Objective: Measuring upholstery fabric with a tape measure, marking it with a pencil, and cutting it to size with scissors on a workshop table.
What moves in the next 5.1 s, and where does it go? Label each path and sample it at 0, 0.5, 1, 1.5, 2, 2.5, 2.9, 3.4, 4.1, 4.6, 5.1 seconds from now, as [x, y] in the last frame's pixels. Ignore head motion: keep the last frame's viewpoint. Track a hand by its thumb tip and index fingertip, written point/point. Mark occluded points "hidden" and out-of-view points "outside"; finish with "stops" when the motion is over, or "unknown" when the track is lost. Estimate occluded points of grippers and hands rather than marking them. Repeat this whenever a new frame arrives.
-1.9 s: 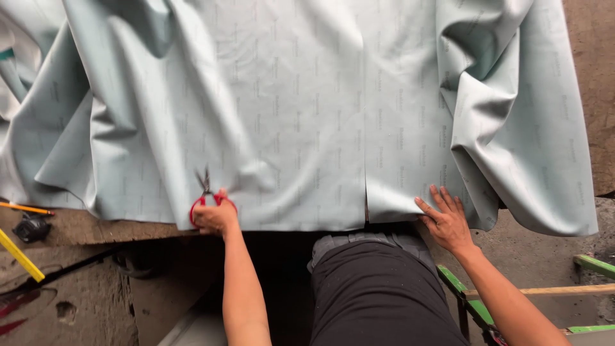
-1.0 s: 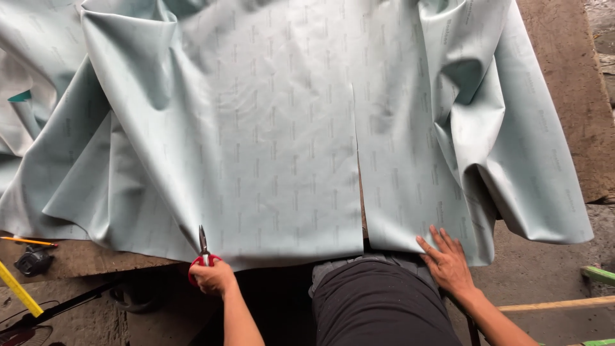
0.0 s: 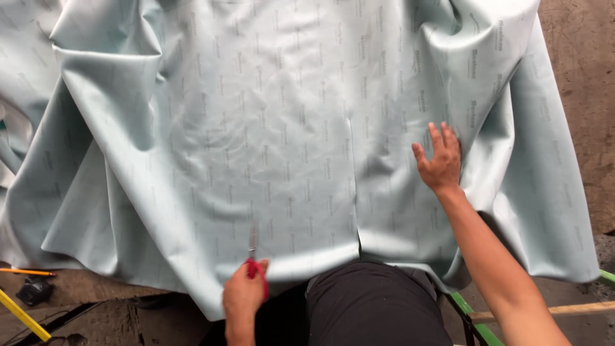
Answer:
red-handled scissors: [253, 259] [351, 168] [349, 150] [352, 142] [353, 132] [351, 125] [351, 114] [349, 106] [354, 95] [355, 82] [354, 75]
large pale blue upholstery fabric sheet: [312, 144] [315, 144] [315, 144] [317, 144] [318, 148] [314, 145] [314, 146] [305, 144] [311, 136] [311, 127] [313, 121]
left hand: [264, 261]/[260, 271] [363, 189]/[363, 181] [360, 168]/[359, 161] [358, 161]/[358, 154] [357, 151]/[361, 144] [354, 145]/[360, 141] [354, 134]/[359, 133] [353, 128]/[357, 127] [360, 115]/[359, 116] [362, 103]/[363, 105] [362, 97]/[360, 96]
right hand: [415, 145]/[431, 124] [433, 126]/[445, 112] [437, 127]/[446, 113] [441, 127]/[447, 113] [445, 128]/[456, 114] stops

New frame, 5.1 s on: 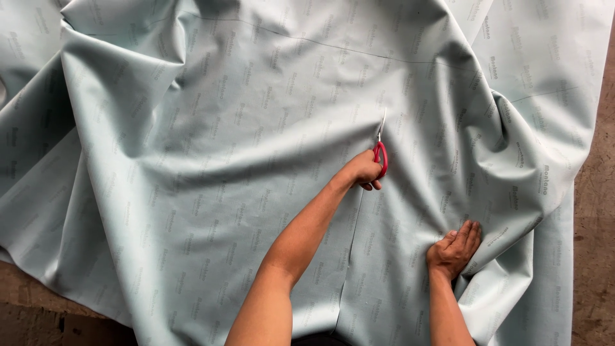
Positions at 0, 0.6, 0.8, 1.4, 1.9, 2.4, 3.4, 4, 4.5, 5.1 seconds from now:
red-handled scissors: [380, 144] [383, 128] [383, 125] [388, 108] [388, 103] [394, 86] [398, 72] [400, 67] stops
large pale blue upholstery fabric sheet: [322, 171] [322, 165] [321, 161] [324, 158] [321, 154] [317, 147] [348, 145] stops
left hand: [382, 170]/[378, 165] [385, 156]/[385, 156] [377, 153]/[384, 152] [382, 135]/[389, 137] [382, 129]/[390, 130] [385, 112]/[394, 114] [389, 99]/[396, 102] [393, 95]/[397, 94] [394, 92]/[397, 92] [392, 86]/[396, 89]

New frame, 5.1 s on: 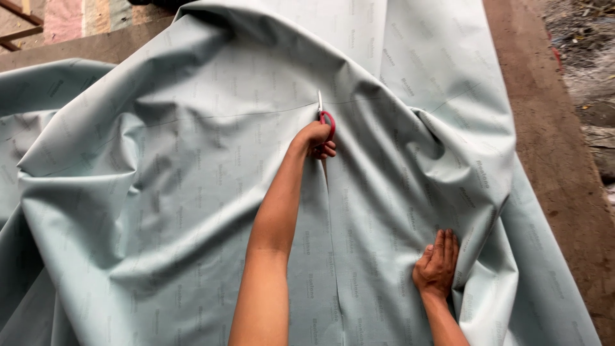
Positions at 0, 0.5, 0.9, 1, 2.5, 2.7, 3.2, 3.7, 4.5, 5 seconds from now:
red-handled scissors: [323, 113] [271, 313] outside outside outside outside outside outside outside outside
large pale blue upholstery fabric sheet: [307, 197] [332, 180] [312, 263] [317, 268] [271, 238] [227, 292] outside [250, 287] outside [154, 306]
left hand: [321, 134]/[326, 135] [303, 274]/[297, 261] unknown
right hand: [432, 247]/[442, 230] [428, 243]/[439, 228] [380, 296]/[414, 270] [333, 341]/[355, 298] [438, 237]/[428, 231] outside/[318, 316] outside [389, 328]/[376, 327] outside outside

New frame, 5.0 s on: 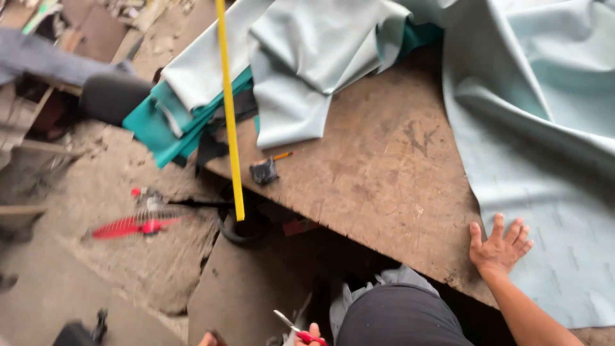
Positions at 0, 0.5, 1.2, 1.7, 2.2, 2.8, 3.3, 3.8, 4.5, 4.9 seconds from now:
red-handled scissors: [299, 333] [269, 139] outside [282, 64] [260, 105] [296, 50] [324, 50] [289, 65] [303, 181] [303, 172]
large pale blue upholstery fabric sheet: [533, 144] [556, 129] [580, 91] [500, 119] [458, 153] [450, 124] [424, 127] [416, 133] [401, 143] [410, 159]
left hand: [304, 318]/[297, 324] [287, 141]/[276, 141] [384, 10]/[375, 0] [284, 78]/[277, 70] [263, 119]/[254, 115] [300, 61]/[287, 53] [319, 65]/[313, 52] [299, 70]/[286, 65] [319, 180]/[313, 188] [320, 173]/[313, 175]
right hand: [475, 225]/[499, 215] [484, 217]/[487, 216] [508, 234]/[498, 243] unknown

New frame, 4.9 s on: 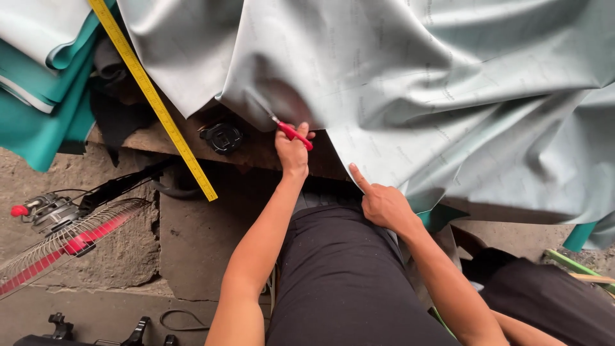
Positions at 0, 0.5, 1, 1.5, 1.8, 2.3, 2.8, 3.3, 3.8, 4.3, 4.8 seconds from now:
red-handled scissors: [283, 126] [277, 136] [302, 177] [319, 183] [330, 172] [327, 150] [326, 150] [324, 147] [324, 149] [321, 140] [322, 134]
large pale blue upholstery fabric sheet: [423, 91] [414, 90] [409, 106] stops
left hand: [306, 124]/[295, 127] [299, 128]/[291, 135] [310, 174]/[313, 177] [342, 187]/[333, 190] [351, 177]/[332, 179] [348, 160]/[328, 163] [343, 159]/[328, 162] [339, 161]/[321, 158] [335, 161]/[324, 162] [335, 152]/[321, 153] [338, 146]/[324, 150]
right hand: [369, 200]/[352, 166] [361, 196]/[344, 165] [357, 201]/[341, 170] [357, 208]/[343, 178] [365, 209]/[348, 180] [365, 209]/[347, 182] [366, 208]/[346, 183] stops

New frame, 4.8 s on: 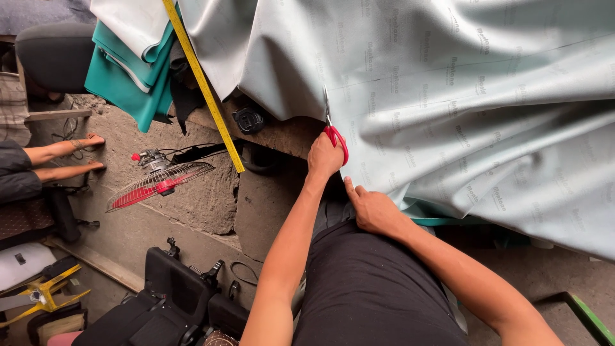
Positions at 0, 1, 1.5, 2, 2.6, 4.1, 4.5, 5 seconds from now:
red-handled scissors: [330, 127] [328, 120] [328, 118] [328, 119] [307, 154] outside outside [195, 70]
large pale blue upholstery fabric sheet: [430, 106] [430, 101] [433, 99] [433, 99] [429, 101] [464, 77] [423, 75] [368, 81]
left hand: [342, 140]/[333, 143] [339, 134]/[331, 137] [337, 133]/[330, 134] [341, 132]/[332, 136] [319, 169]/[317, 167] outside outside [206, 88]/[197, 84]
right hand: [367, 211]/[348, 178] [367, 210]/[349, 180] [367, 210]/[350, 180] [367, 209]/[350, 180] [362, 205]/[347, 178] [353, 176]/[352, 158] [348, 180]/[347, 169] [340, 212]/[343, 202]

